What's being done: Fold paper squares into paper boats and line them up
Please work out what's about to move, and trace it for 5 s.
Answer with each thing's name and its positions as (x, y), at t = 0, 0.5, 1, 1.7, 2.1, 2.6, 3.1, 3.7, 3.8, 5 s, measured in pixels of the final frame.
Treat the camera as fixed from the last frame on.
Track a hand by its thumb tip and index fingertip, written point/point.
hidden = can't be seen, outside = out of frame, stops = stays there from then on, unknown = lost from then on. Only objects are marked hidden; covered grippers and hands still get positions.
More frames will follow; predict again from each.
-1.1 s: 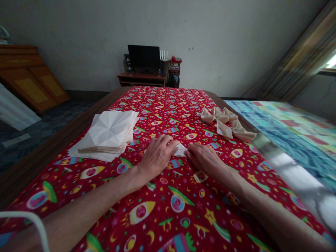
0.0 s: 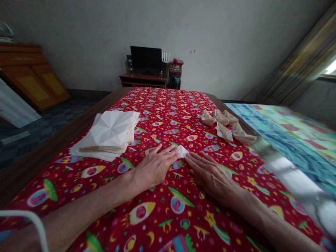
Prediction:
folded paper boat: (182, 151) (178, 151) (177, 150) (178, 148) (181, 153) (183, 157) stops
left hand: (164, 166)/(181, 157) (163, 152)/(171, 150) (167, 154)/(174, 150) (180, 152)/(184, 141) (174, 154)/(182, 142) (177, 157)/(179, 157) (173, 163)/(184, 155) (175, 170)/(186, 163) (181, 167)/(185, 162) (177, 154)/(175, 158)
right hand: (196, 173)/(183, 159) (186, 159)/(186, 159) (186, 157)/(185, 157) (183, 157)/(183, 159) (189, 155)/(187, 154) (191, 159)/(189, 158) (198, 164)/(189, 155) (198, 168)/(186, 160) (194, 165)/(188, 161) (191, 157)/(193, 161)

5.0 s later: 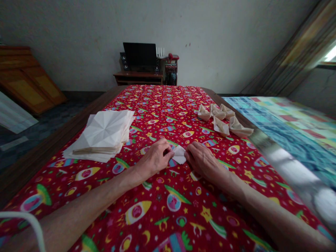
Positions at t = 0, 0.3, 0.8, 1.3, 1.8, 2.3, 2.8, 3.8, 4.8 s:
left hand: (173, 152)/(171, 156) (176, 152)/(170, 156) (172, 152)/(166, 155) (178, 155)/(172, 157) (168, 149)/(167, 152) (169, 156)/(170, 158) (170, 158)/(169, 161) (173, 152)/(167, 155) (166, 146)/(162, 151)
right hand: (187, 154)/(189, 158) (185, 153)/(189, 157) (185, 154)/(188, 156) (183, 156)/(187, 160) (188, 150)/(190, 158) (183, 159)/(182, 162) (185, 159)/(183, 162) (180, 153)/(186, 155) (182, 153)/(186, 155)

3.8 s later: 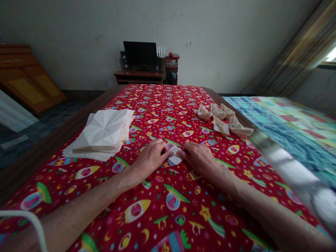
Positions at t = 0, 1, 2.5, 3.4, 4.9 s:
folded paper boat: (175, 155) (174, 154) (175, 142) (177, 150) (177, 148)
left hand: (173, 151)/(167, 154) (166, 145)/(161, 151) (159, 139)/(158, 143) (167, 146)/(168, 147) (173, 146)/(173, 142)
right hand: (179, 152)/(186, 155) (181, 152)/(186, 154) (192, 140)/(192, 143) (184, 148)/(182, 148) (181, 149)/(182, 160)

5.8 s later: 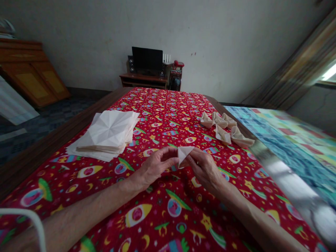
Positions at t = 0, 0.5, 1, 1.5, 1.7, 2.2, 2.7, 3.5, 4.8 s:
folded paper boat: (184, 155) (178, 150) (185, 150) (224, 124) (221, 125) (221, 127) stops
left hand: (183, 160)/(182, 155) (176, 153)/(176, 153) (175, 150)/(176, 150) (174, 157)/(177, 154) (173, 157)/(177, 155) (175, 159)/(178, 158) (174, 161)/(179, 159) (183, 151)/(191, 154) (224, 128)/(219, 136)
right hand: (185, 156)/(182, 166) (185, 157)/(180, 158) (193, 151)/(189, 154) (229, 126)/(231, 128) (227, 127)/(230, 131) (226, 127)/(230, 131) (227, 132)/(229, 134) (225, 132)/(228, 134) (223, 133)/(224, 133)

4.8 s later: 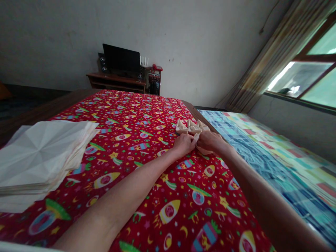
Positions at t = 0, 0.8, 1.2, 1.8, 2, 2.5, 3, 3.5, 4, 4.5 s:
folded paper boat: (198, 136) (197, 137) (196, 138) (200, 145) stops
creased white paper square: (39, 150) (39, 150) (39, 150) (39, 150) (39, 150) (39, 150) (39, 150) (35, 149) (32, 148) (138, 171)
left hand: (198, 137)/(195, 145) (194, 142)/(193, 138) (193, 141)/(195, 139) (191, 143)/(192, 133) (184, 145)/(189, 137) (73, 159)/(92, 155) unknown

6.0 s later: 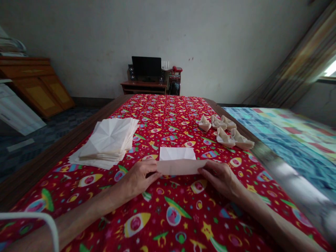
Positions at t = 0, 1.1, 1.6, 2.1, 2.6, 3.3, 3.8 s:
left hand: (162, 172)/(162, 178) (165, 159)/(156, 163) (181, 182)/(189, 168) (178, 180)/(188, 169) (178, 180)/(187, 170) (179, 181)/(188, 169) (163, 181)/(174, 171)
right hand: (200, 169)/(201, 175) (193, 159)/(198, 166) (193, 159)/(197, 165) (194, 159)/(197, 165) (194, 159)/(196, 164) (185, 194)/(183, 165) (192, 190)/(187, 170)

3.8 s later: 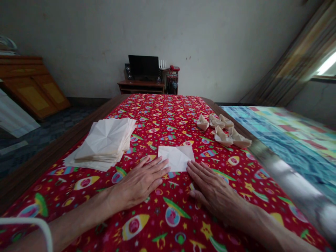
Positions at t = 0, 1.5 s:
left hand: (162, 181)/(173, 171) (153, 161)/(167, 153)
right hand: (191, 190)/(186, 170) (181, 166)/(178, 167)

